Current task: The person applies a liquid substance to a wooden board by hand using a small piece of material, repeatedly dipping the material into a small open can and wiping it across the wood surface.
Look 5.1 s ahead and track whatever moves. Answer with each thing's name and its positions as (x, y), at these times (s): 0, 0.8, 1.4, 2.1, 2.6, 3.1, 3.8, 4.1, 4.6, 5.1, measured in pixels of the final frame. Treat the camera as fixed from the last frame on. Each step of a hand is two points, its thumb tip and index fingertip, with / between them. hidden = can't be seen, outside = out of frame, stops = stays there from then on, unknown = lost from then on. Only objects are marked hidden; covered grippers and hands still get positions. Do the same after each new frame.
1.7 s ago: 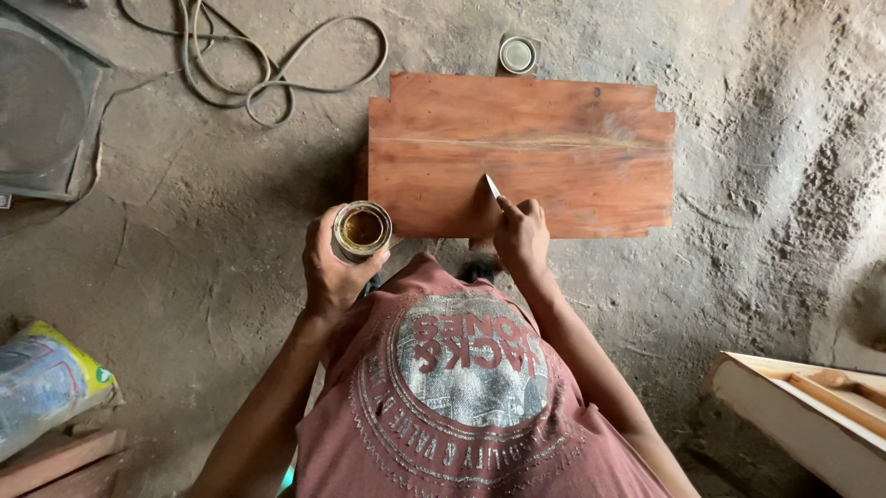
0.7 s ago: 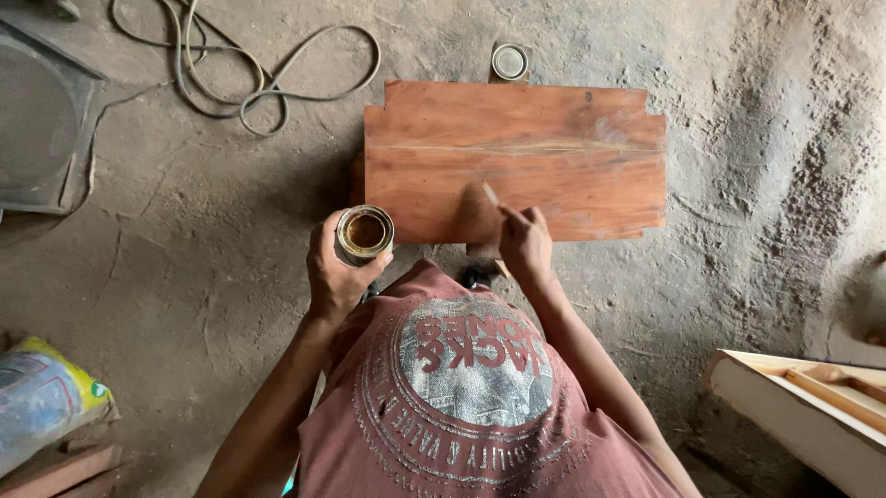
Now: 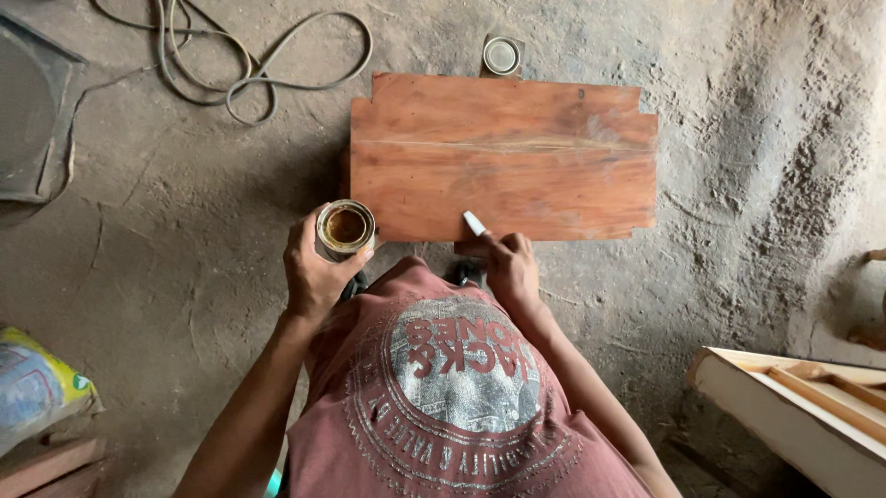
small open can of brown paste: (345, 228) (346, 237) (335, 241) (335, 248) (334, 248) (335, 248) (334, 251) (335, 250) (345, 253) (380, 250)
narrow metal putty knife: (480, 231) (459, 195) (432, 201) (430, 196) (436, 198) (428, 174) (439, 170) (442, 181) (429, 202) (412, 248)
left hand: (369, 248)/(327, 206) (368, 257)/(331, 217) (360, 260)/(317, 225) (359, 265)/(318, 232) (359, 266)/(317, 234) (359, 267)/(317, 233) (359, 267)/(316, 234) (358, 268)/(318, 235) (372, 268)/(339, 235) (392, 269)/(363, 226)
right hand: (493, 250)/(483, 235) (479, 212)/(465, 200) (449, 213)/(438, 202) (444, 201)/(431, 196) (454, 204)/(443, 199) (447, 187)/(431, 177) (461, 183)/(445, 173) (460, 191)/(446, 184) (459, 210)/(437, 201) (429, 259)/(421, 246)

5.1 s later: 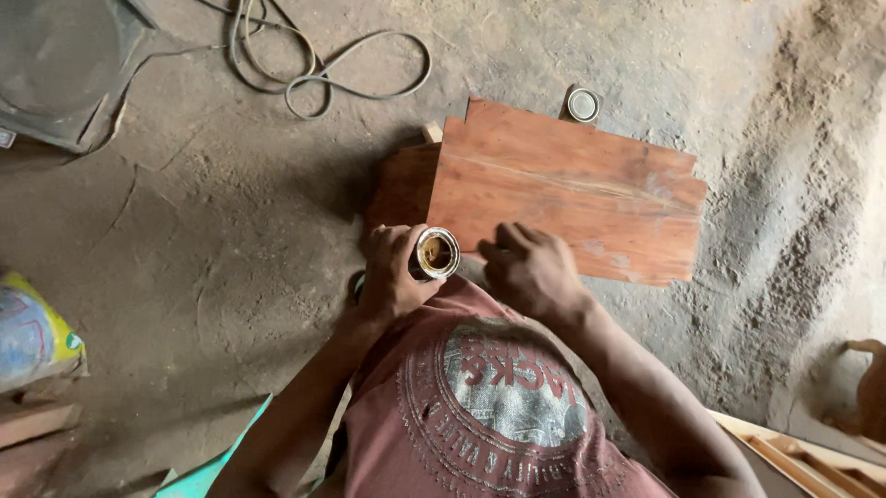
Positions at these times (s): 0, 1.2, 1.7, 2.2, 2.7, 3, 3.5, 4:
small open can of brown paste: (435, 253) (402, 245) (365, 233) (323, 246) (295, 260) (280, 264) (251, 288) (257, 279)
narrow metal putty knife: (475, 256) (473, 259) (539, 257) (493, 212) (475, 197) (453, 168) (426, 142) (429, 146)
left hand: (440, 273)/(426, 227) (409, 273)/(394, 220) (390, 255)/(357, 213) (357, 258)/(300, 231) (328, 265)/(274, 250) (314, 266)/(256, 253) (284, 288)/(223, 283) (289, 279)/(230, 272)
right hand: (489, 269)/(484, 256) (498, 275)/(495, 265) (555, 273)/(555, 263) (510, 219)/(507, 214) (492, 204)/(489, 200) (472, 178)/(466, 175) (447, 150)/(432, 142) (448, 155)/(434, 148)

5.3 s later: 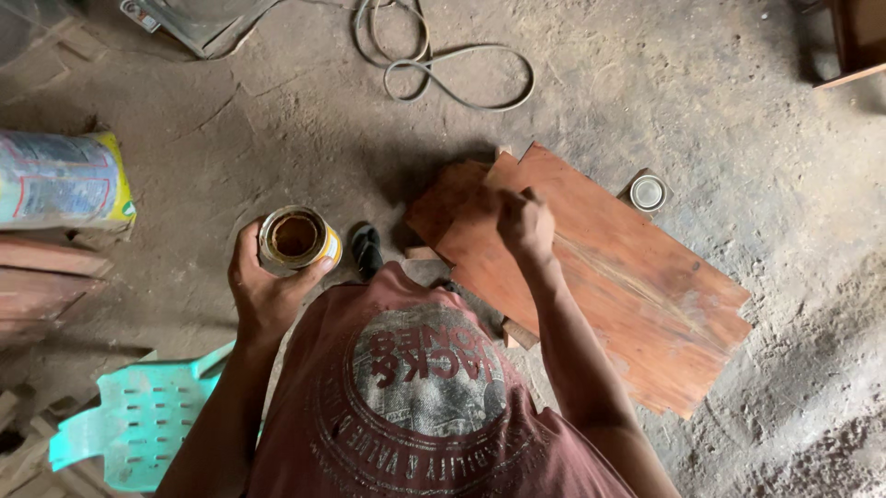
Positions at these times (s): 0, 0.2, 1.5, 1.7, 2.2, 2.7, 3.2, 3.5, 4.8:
small open can of brown paste: (298, 239) (294, 241) (299, 239) (298, 240) (300, 241) (295, 242) (297, 201) (296, 201) (303, 206)
narrow metal putty knife: (501, 196) (520, 185) (496, 211) (492, 210) (494, 203) (491, 193) (467, 266) (454, 262) (501, 210)
left hand: (325, 255)/(280, 222) (321, 256)/(278, 224) (326, 253)/(283, 222) (326, 254)/(282, 222) (328, 256)/(281, 223) (320, 257)/(281, 223) (315, 225)/(289, 180) (313, 224)/(291, 182) (320, 232)/(302, 189)
right hand: (513, 201)/(504, 190) (532, 193)/(523, 184) (506, 224)/(493, 208) (506, 228)/(493, 212) (509, 220)/(497, 204) (505, 206)/(496, 193) (478, 285)/(472, 270) (462, 291)/(455, 267) (505, 232)/(503, 222)

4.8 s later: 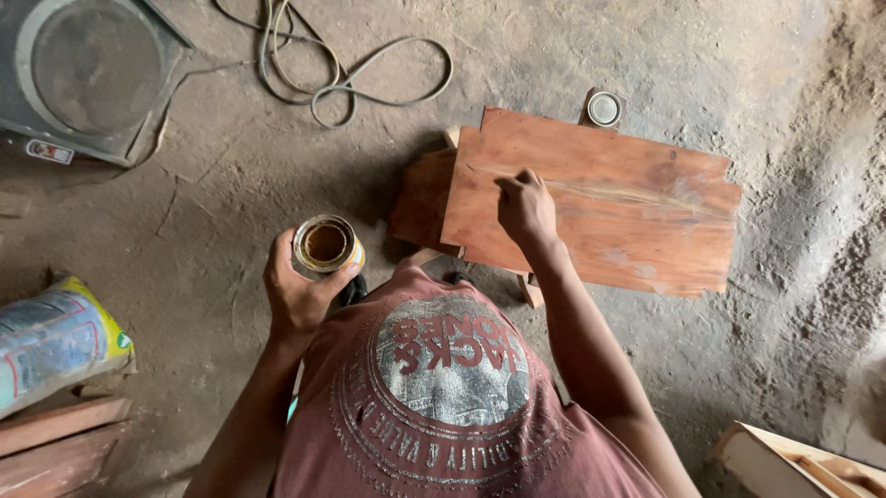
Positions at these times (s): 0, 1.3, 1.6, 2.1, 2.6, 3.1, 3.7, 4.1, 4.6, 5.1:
small open can of brown paste: (327, 245) (391, 235) (417, 243) (403, 235) (421, 242) (419, 235) (419, 217) (421, 214) (427, 218) (428, 217)
narrow metal putty knife: (490, 174) (506, 250) (443, 247) (569, 225) (574, 201) (560, 204) (585, 221) (546, 223) (571, 223) (592, 221)
left hand: (353, 260)/(318, 232) (401, 263)/(382, 216) (416, 265)/(408, 212) (416, 260)/(394, 209) (440, 268)/(409, 219) (441, 257)/(409, 210) (438, 242)/(413, 193) (440, 239)/(416, 189) (447, 241)/(422, 196) (447, 241)/(424, 195)
right hand: (503, 191)/(497, 183) (528, 275)/(521, 258) (469, 283)/(463, 257) (580, 250)/(579, 235) (586, 218)/(578, 204) (562, 229)/(561, 213) (583, 237)/(585, 231) (554, 246)/(549, 232) (569, 245)/(575, 230) (593, 244)/(594, 232)

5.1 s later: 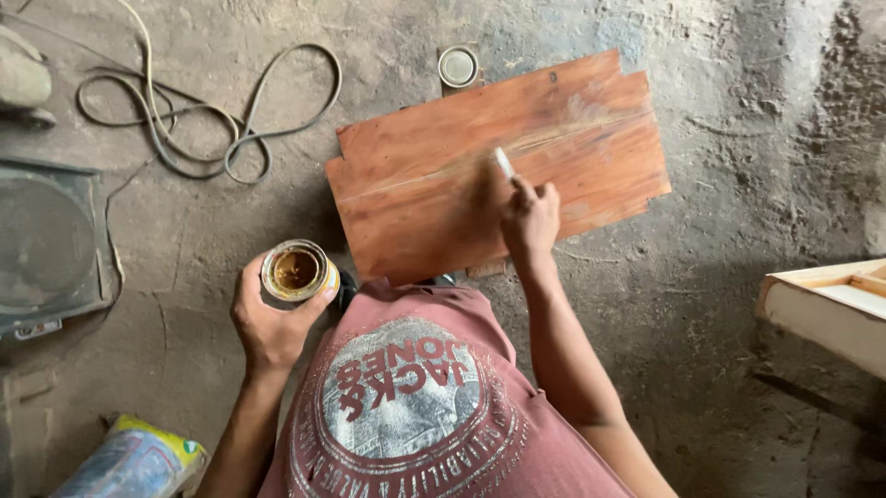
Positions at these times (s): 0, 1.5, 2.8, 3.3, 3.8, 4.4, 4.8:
small open can of brown paste: (298, 273) (355, 253) (357, 255) (276, 275) (265, 236) (196, 190) (207, 194)
narrow metal putty knife: (508, 169) (447, 206) (452, 202) (454, 197) (438, 190) (410, 168) (407, 166)
left hand: (328, 285)/(285, 254) (376, 272)/(339, 230) (380, 276)/(337, 238) (310, 284)/(253, 259) (295, 254)/(250, 218) (222, 213)/(188, 171) (230, 216)/(201, 175)
right hand: (519, 192)/(516, 179) (487, 226)/(464, 206) (478, 211)/(475, 206) (480, 209)/(476, 203) (454, 203)/(452, 196) (421, 186)/(417, 174) (422, 192)/(415, 171)

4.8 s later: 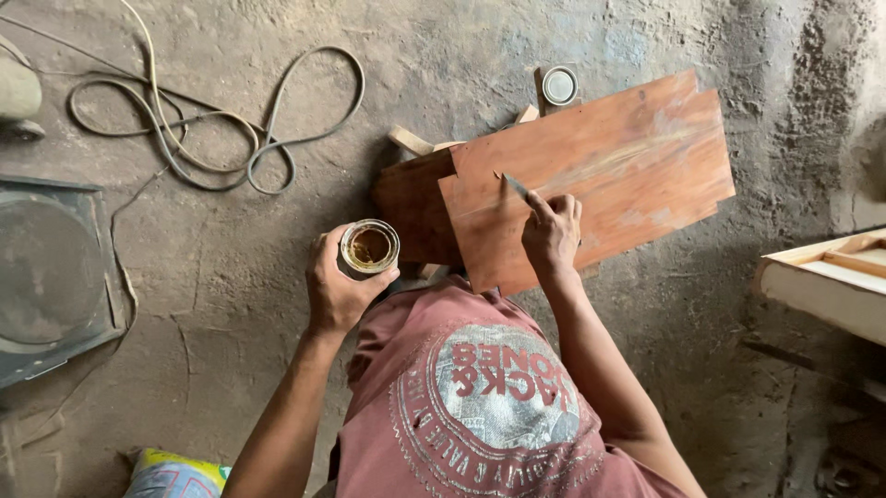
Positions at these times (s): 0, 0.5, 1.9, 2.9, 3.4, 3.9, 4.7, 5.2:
small open can of brown paste: (368, 248) (378, 243) (387, 249) (380, 249) (394, 244) (421, 239) (422, 233) (403, 240)
narrow metal putty knife: (519, 190) (514, 186) (484, 165) (495, 162) (471, 186) (445, 246) (504, 177) (512, 161)
left hand: (393, 268)/(361, 228) (401, 264)/(368, 222) (409, 271)/(379, 226) (402, 271)/(372, 228) (411, 267)/(384, 224) (431, 258)/(410, 210) (436, 257)/(411, 206) (421, 266)/(396, 219)
right hand: (536, 215)/(529, 194) (529, 212)/(523, 195) (503, 183)/(491, 170) (506, 177)/(497, 163) (498, 204)/(485, 194) (467, 264)/(456, 240) (523, 198)/(515, 186) (527, 179)/(516, 161)

